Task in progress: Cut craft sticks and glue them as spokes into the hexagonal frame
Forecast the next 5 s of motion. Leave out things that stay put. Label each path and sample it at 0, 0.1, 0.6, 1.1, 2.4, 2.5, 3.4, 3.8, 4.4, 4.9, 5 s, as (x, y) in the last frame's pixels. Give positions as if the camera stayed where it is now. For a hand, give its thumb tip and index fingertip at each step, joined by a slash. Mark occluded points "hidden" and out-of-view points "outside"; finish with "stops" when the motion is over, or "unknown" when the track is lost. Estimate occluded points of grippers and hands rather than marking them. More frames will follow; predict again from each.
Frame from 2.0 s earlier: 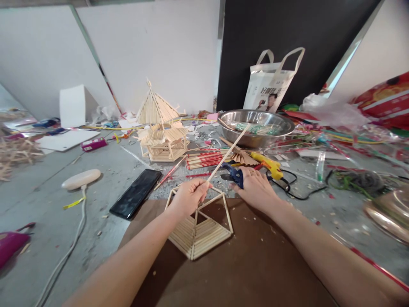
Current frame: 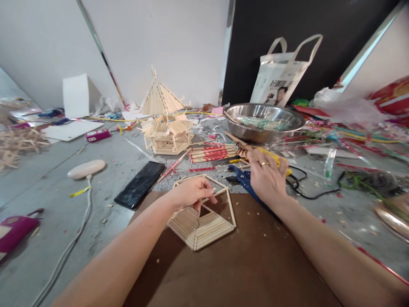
blue cutting pliers: (246, 181) (246, 181) (246, 181) (246, 181) (247, 179) (246, 178) (269, 149) (276, 146) (232, 181) stops
short wooden stick segment: (208, 197) (205, 198) (205, 212) (204, 213) (211, 187) (211, 185) (217, 183) (220, 185) (211, 177) stops
left hand: (216, 191)/(214, 193) (216, 195)/(211, 198) (211, 213)/(205, 213) (207, 212)/(204, 214) (214, 191)/(213, 193) (214, 188)/(213, 189) (218, 183)/(218, 188) (221, 184)/(222, 187) (208, 182)/(214, 184) (210, 182)/(214, 186) (211, 181)/(213, 188)
right hand: (253, 168)/(248, 154) (252, 168)/(252, 152) (231, 184)/(230, 184) (231, 185)/(230, 185) (247, 189)/(254, 187) (248, 185)/(254, 184) (254, 173)/(247, 162) (248, 180)/(238, 166) (232, 193)/(228, 173) (234, 194)/(228, 176) (234, 194)/(228, 176)

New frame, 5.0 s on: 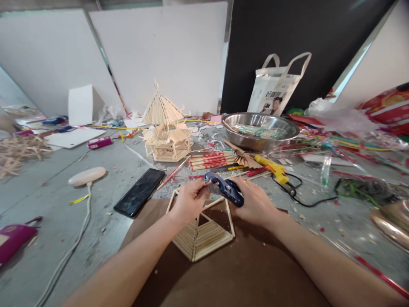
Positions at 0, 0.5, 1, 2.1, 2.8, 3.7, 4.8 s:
blue cutting pliers: (230, 190) (230, 192) (230, 192) (233, 186) (238, 183) (238, 184) (239, 192)
short wooden stick segment: (210, 185) (210, 187) (210, 188) (212, 188) (206, 223) stops
left hand: (210, 189)/(212, 195) (211, 190)/(213, 197) (210, 191)/(212, 196) (212, 188)/(213, 193) (207, 218)/(205, 219) (207, 225)/(203, 226) (208, 226)/(202, 227)
right hand: (233, 202)/(226, 184) (235, 202)/(229, 190) (236, 203)/(231, 192) (233, 194)/(234, 187) (234, 190)/(241, 177) (233, 192)/(241, 176) (262, 166)/(267, 167)

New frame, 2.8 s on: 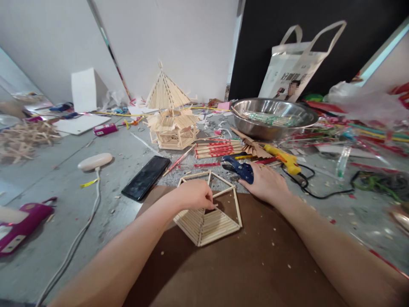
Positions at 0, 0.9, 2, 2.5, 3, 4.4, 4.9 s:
blue cutting pliers: (245, 172) (245, 173) (247, 181) stops
yellow hot glue gun: hidden hidden (284, 155) (285, 157) hidden (244, 173) (239, 182)
short wooden stick segment: (212, 210) (210, 210) (209, 211) (210, 212) (210, 211) (203, 167) (203, 167)
left hand: (213, 206)/(210, 207) (212, 212)/(208, 212) (213, 213)/(208, 213) (212, 211)/(208, 214) (213, 212)/(209, 213) (203, 161)/(199, 169) (204, 161)/(201, 168)
right hand: (241, 179)/(250, 167) (240, 181)/(249, 166) (274, 155)/(279, 156) (278, 158)/(292, 162) unknown

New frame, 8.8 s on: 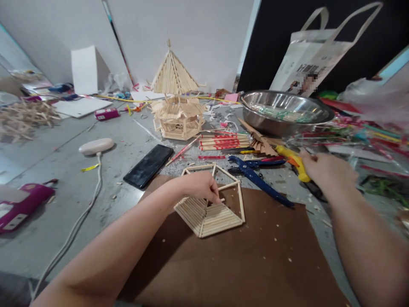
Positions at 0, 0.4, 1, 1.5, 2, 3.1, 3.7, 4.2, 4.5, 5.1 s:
right hand: (300, 152)/(310, 163) (264, 159)/(269, 162) (249, 171)/(254, 174) (241, 182)/(241, 182) (238, 187)/(239, 184) (238, 187)/(239, 184) (238, 187)/(239, 184) (238, 187)/(239, 184) (237, 187)/(238, 185) (228, 208)/(228, 208)

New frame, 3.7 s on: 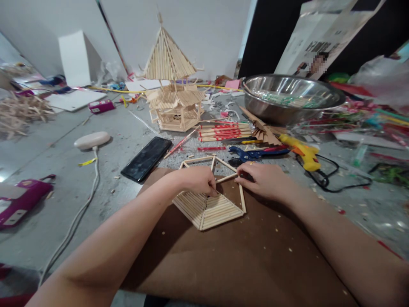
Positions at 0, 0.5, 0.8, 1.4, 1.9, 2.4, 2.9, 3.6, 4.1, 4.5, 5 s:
left hand: (215, 195)/(214, 196) (215, 195)/(213, 196) (215, 196)/(213, 196) (215, 196)/(214, 196) (216, 196)/(213, 196) (215, 195)/(213, 196) (212, 179)/(207, 182) (213, 165)/(206, 163) stops
right hand: (239, 179)/(240, 175) (239, 179)/(240, 175) (238, 179)/(239, 176) (228, 200)/(228, 200) (226, 201)/(227, 200) (226, 201)/(227, 200) (225, 195)/(226, 196) (207, 196)/(221, 196) stops

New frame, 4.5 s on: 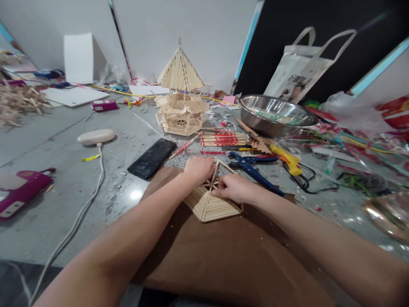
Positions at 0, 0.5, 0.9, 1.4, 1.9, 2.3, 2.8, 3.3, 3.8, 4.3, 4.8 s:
tiny wooden stick offcut: hidden hidden hidden hidden (247, 138) (228, 149) (219, 148) (215, 148) (217, 151) stops
left hand: (216, 166)/(209, 165) (216, 166)/(209, 165) (216, 165)/(207, 165) (214, 164)/(205, 166) (218, 157)/(216, 159) (226, 156)/(227, 156) (220, 152)/(218, 157) (212, 155)/(211, 157) (215, 158)/(215, 155) (222, 158)/(223, 146) (222, 157)/(221, 148)
right hand: (212, 193)/(222, 193) (212, 194)/(223, 195) (238, 162)/(239, 169) (241, 151)/(245, 148) (246, 138)/(245, 145) (229, 146)/(230, 151) (220, 148)/(221, 153) (220, 148)/(218, 143) (221, 153)/(216, 155) (223, 155)/(220, 158) (240, 144)/(236, 140)

